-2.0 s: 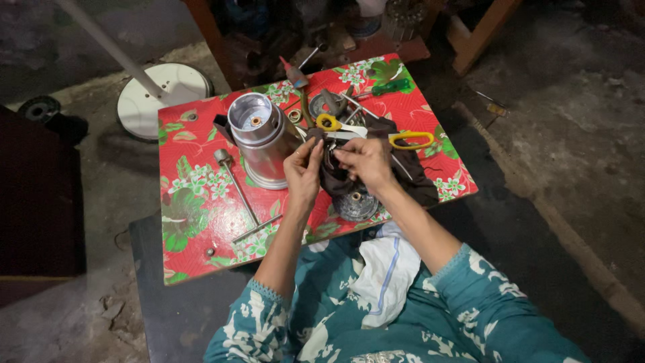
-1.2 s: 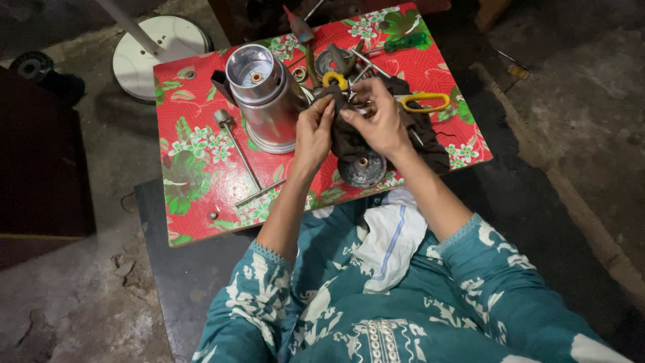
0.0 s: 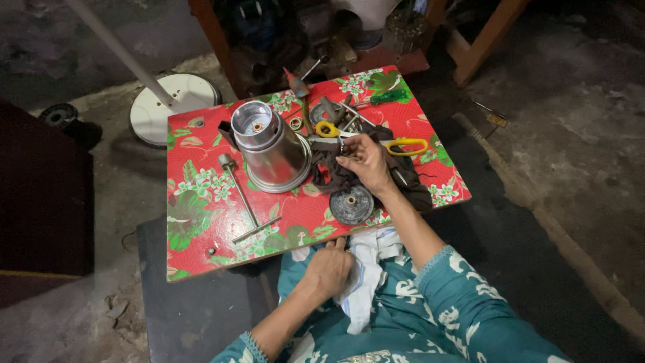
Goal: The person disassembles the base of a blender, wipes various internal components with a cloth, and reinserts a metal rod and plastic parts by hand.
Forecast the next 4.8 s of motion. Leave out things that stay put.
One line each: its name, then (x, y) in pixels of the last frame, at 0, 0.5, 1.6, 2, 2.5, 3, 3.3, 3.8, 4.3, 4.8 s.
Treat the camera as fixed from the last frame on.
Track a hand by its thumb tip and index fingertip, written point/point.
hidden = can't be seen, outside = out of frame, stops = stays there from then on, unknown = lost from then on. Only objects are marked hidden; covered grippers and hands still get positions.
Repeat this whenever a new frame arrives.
stainless steel blender jar: (269, 147) (269, 147) (269, 147) (269, 147) (269, 147) (269, 147) (269, 147) (269, 147) (269, 147) (287, 140)
metal blender blade with shaft: (340, 146) (350, 144) (399, 126) (406, 122) (406, 133) (390, 133) (380, 133) (380, 134) (382, 141) (369, 145)
dark brown rag: (378, 171) (378, 171) (370, 159) (375, 159) (374, 153) (382, 150) (376, 151) (362, 151) (389, 147) (389, 147)
white cloth with blue stripe: (363, 274) (340, 263) stops
left hand: (342, 272)/(341, 263) (318, 204)/(308, 184) (333, 166)/(336, 169) (334, 162)/(341, 165) (344, 115)/(343, 120) (373, 154)/(369, 127) (373, 164)/(361, 143) (327, 150)/(324, 145) (315, 125)/(283, 96) (315, 138)/(250, 110)
right hand: (339, 160)/(346, 144) (337, 155)/(350, 136) (383, 125)/(401, 114) (400, 125)/(414, 109) (396, 133)/(403, 122) (385, 135)/(394, 124) (381, 134)/(386, 129) (381, 133)/(386, 130) (394, 131)/(393, 132) (381, 134)/(379, 134)

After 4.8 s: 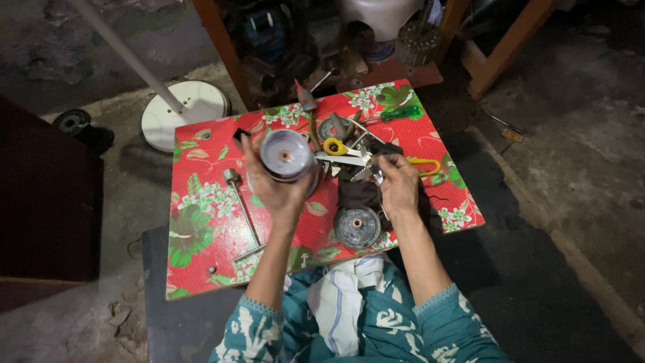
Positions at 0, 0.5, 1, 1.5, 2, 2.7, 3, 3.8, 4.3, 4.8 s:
stainless steel blender jar: (285, 164) (308, 171) (312, 166) (321, 150) (318, 163) (305, 168) (311, 168) (328, 170) (333, 170) (335, 169)
metal blender blade with shaft: (372, 169) (380, 149) (374, 148) (378, 159) (400, 150) (376, 159) (382, 161) (314, 174) (325, 172) (325, 173)
left hand: (314, 166)/(245, 137) (351, 184)/(317, 149) (288, 161)/(237, 157) (304, 158)/(297, 154) (320, 212)/(317, 205) (279, 171)/(272, 147) (281, 176)/(278, 143) (299, 169)/(302, 138) (303, 167)/(306, 136) (305, 167)/(309, 133)
right hand: (385, 158)/(383, 159) (369, 150)/(394, 132) (358, 152)/(373, 136) (381, 157)/(384, 144) (417, 142)/(406, 136) (380, 160)/(376, 142) (378, 164)/(382, 140) (329, 181)/(319, 165) (331, 167)/(333, 158) (335, 170)/(329, 160)

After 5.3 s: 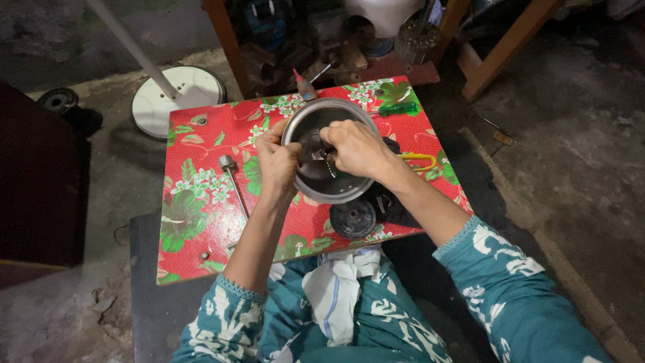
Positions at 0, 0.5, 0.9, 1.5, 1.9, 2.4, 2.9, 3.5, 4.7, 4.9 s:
left hand: (300, 149)/(305, 122) (294, 143)/(298, 115) (296, 147)/(303, 119) (302, 154)/(312, 127) (301, 154)/(311, 127) (302, 153)/(312, 124) (301, 155)/(314, 126) (303, 155)/(314, 128) stops
right hand: (335, 152)/(331, 144) (325, 151)/(322, 142) (329, 159)/(314, 149) (323, 165)/(323, 164) (319, 164)/(322, 158) (323, 167)/(323, 167) (319, 163)/(328, 154) (322, 163)/(326, 150) (324, 169)/(328, 167) (323, 179)/(332, 178)

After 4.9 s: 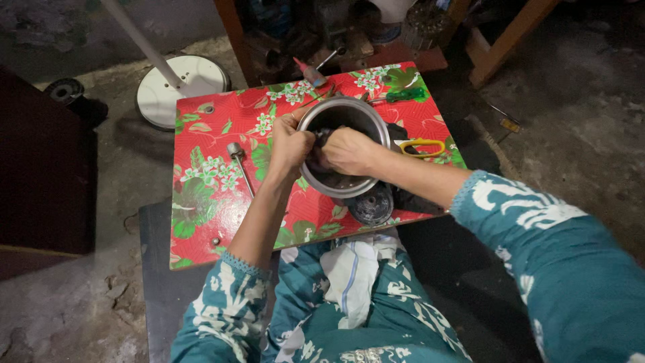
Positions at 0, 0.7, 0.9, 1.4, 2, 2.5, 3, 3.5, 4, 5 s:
stainless steel blender jar: (343, 147) (342, 147) (341, 146) (325, 139) (320, 127) (327, 131) (325, 133) (308, 145) (300, 149) (290, 153)
left hand: (312, 141)/(324, 114) (312, 138)/(322, 112) (312, 138)/(322, 111) (291, 137)/(298, 106) (261, 120)/(269, 103) (283, 129)/(283, 119) (280, 131)/(282, 122) (268, 152)/(274, 143) (270, 163)/(279, 150) (245, 153)/(262, 142)
right hand: (331, 164)/(340, 163) (328, 159)/(334, 159) (332, 155)/(330, 152) (335, 141)/(352, 133) (351, 165)/(368, 125) (325, 156)/(377, 122) (328, 156)/(372, 120) (331, 166)/(362, 118) (343, 153)/(346, 141) (370, 123)/(374, 123)

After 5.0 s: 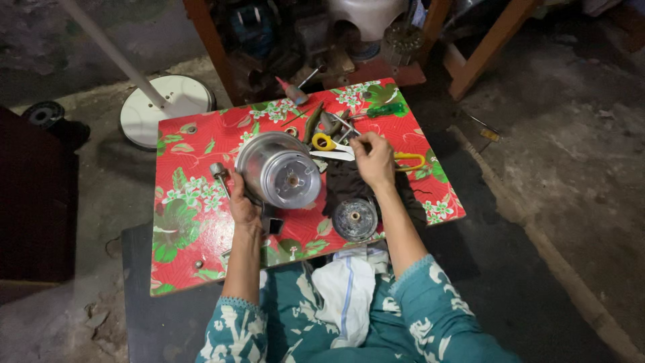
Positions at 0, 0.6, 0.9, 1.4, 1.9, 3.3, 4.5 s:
stainless steel blender jar: (277, 172) (279, 166) (297, 166) (295, 165) (293, 164) (280, 176) (260, 170)
left hand: (233, 175)/(249, 163) (236, 175)/(254, 163) (250, 168)/(264, 162) (247, 161)/(262, 158) (248, 161)/(262, 155) (232, 178)/(254, 166) (215, 181)/(235, 167)
right hand: (353, 141)/(357, 141) (330, 165)/(337, 162) (333, 165)/(338, 156) (333, 161)/(336, 154) (333, 174)/(338, 160) (321, 152)/(324, 127) (310, 160)/(323, 141)

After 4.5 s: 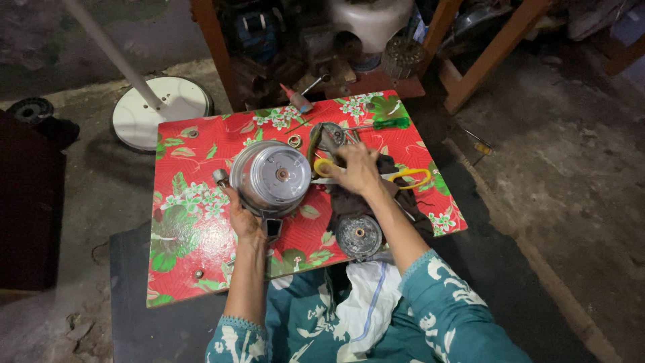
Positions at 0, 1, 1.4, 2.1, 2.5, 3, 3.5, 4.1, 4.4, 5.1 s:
stainless steel blender jar: (271, 178) (288, 179) (289, 178) (283, 179) (287, 180) (286, 179) (286, 178) (291, 174) (296, 172) (299, 172)
small dark washer: hidden hidden hidden (302, 185) (299, 184) (300, 187) (300, 184) (305, 170) (312, 172) (317, 175)
left hand: (226, 189)/(246, 175) (241, 183)/(260, 173) (240, 183)/(259, 173) (243, 183)/(264, 177) (242, 182)/(264, 176) (242, 181)/(266, 177) (243, 181)/(264, 176) (248, 179)/(268, 171) (247, 184)/(268, 169) (251, 183)/(270, 171)
right hand: (323, 170)/(335, 152) (337, 141)/(340, 130) (340, 128)/(344, 128) (307, 191)/(306, 183) (304, 187)/(305, 176) (306, 193)/(307, 179) (305, 194)/(305, 180) (359, 171)/(363, 159) (360, 180)/(353, 178) (352, 183)/(345, 180)

